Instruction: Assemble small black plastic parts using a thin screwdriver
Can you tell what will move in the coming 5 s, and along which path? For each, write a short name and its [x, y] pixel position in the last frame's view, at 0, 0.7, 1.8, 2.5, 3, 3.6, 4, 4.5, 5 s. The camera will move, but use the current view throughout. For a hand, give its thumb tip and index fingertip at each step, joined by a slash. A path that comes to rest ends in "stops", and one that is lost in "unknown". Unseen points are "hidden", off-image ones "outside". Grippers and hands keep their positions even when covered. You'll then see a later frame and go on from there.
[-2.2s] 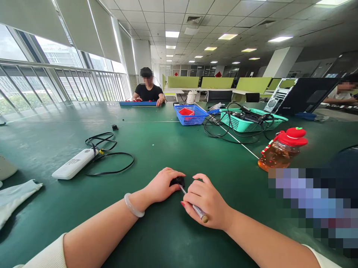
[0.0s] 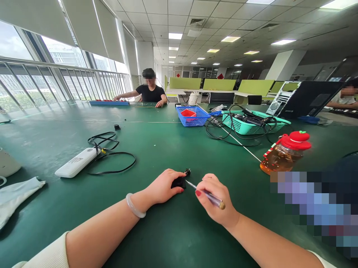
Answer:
thin silver screwdriver: [206, 194] [204, 187] [199, 196] [196, 190] [197, 189] [200, 179] [200, 183] [208, 170] [206, 172]
left hand: [182, 191]/[187, 176] [182, 191]/[187, 178] [182, 191]/[187, 178] [183, 190]/[188, 174] [182, 189]/[188, 174] [182, 189]/[187, 175] [183, 183]/[188, 173] [171, 174]/[177, 174] [184, 188]/[188, 169]
right hand: [198, 188]/[201, 198] [195, 177]/[201, 192] [188, 194]/[194, 202] [189, 188]/[187, 194] [189, 186]/[188, 192] [194, 176]/[191, 182] [195, 181]/[191, 185] [204, 166]/[202, 167] [202, 168]/[199, 169]

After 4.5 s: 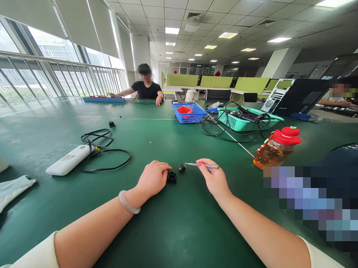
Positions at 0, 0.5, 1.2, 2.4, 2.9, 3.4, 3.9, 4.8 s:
thin silver screwdriver: [202, 165] [201, 167] [205, 167] [204, 171] stops
black square plastic housing: [172, 177] [173, 177] [176, 181] [59, 214] [59, 214] [66, 212] [68, 212] [65, 214]
small black insert with metal contacts: [182, 169] [181, 169] hidden hidden hidden [65, 205] hidden hidden
black rectangular plastic frame: hidden hidden hidden [39, 230] [39, 230] [39, 230] [39, 230] [43, 213]
left hand: [167, 170]/[172, 170] [178, 183]/[183, 165] [182, 182]/[182, 179] unknown

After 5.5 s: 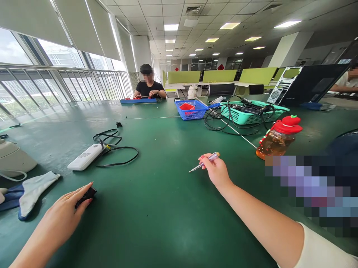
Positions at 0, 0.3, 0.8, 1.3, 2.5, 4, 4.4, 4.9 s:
thin silver screwdriver: [205, 162] [205, 162] [201, 165] [196, 168] [189, 187] [197, 169] [193, 176] [194, 174]
black square plastic housing: [89, 195] [91, 195] [116, 189] [179, 167] [177, 168] stops
black rectangular plastic frame: [83, 199] [95, 196] [120, 192] hidden hidden hidden hidden hidden
left hand: [88, 193]/[92, 184] [91, 195]/[96, 187] [118, 190]/[123, 182] [175, 166]/[183, 159] [176, 170]/[181, 157] [179, 170]/[182, 161] stops
right hand: [200, 155]/[199, 160] [201, 155]/[199, 160] [198, 160]/[196, 164] [191, 166]/[190, 171] [182, 189]/[186, 191] [192, 161]/[191, 173] [186, 175]/[188, 182] [186, 173]/[190, 178]

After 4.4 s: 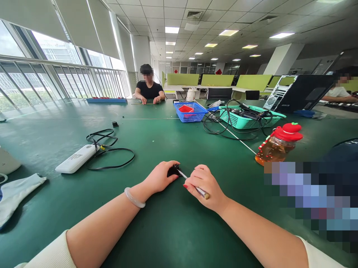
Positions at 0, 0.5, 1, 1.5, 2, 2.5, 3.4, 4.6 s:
thin silver screwdriver: [193, 183] [195, 181] [191, 191] [191, 191] [192, 186] [194, 180] [200, 177] [195, 190]
small black insert with metal contacts: [176, 167] hidden hidden hidden hidden [178, 164] [184, 162] [184, 162]
left hand: [176, 176]/[180, 165] [177, 175]/[180, 167] [175, 175]/[180, 167] [175, 176]/[180, 166] [176, 175]/[181, 165] [176, 176]/[179, 159] [178, 181]/[184, 162] [178, 183]/[183, 166]
right hand: [186, 182]/[188, 189] [186, 180]/[190, 185] [182, 190]/[185, 195] [182, 192]/[186, 195] [184, 185]/[186, 190] [187, 178]/[188, 185] [193, 171]/[192, 181] [187, 185]/[193, 196]

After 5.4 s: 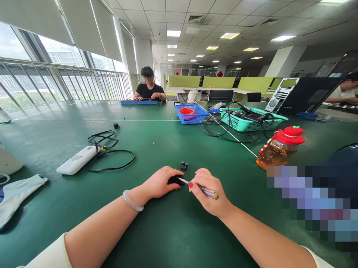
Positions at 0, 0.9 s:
thin silver screwdriver: [199, 188] [198, 170]
left hand: [180, 187]/[184, 175] [166, 169]/[171, 166]
right hand: [190, 183]/[192, 195] [194, 171]/[191, 171]

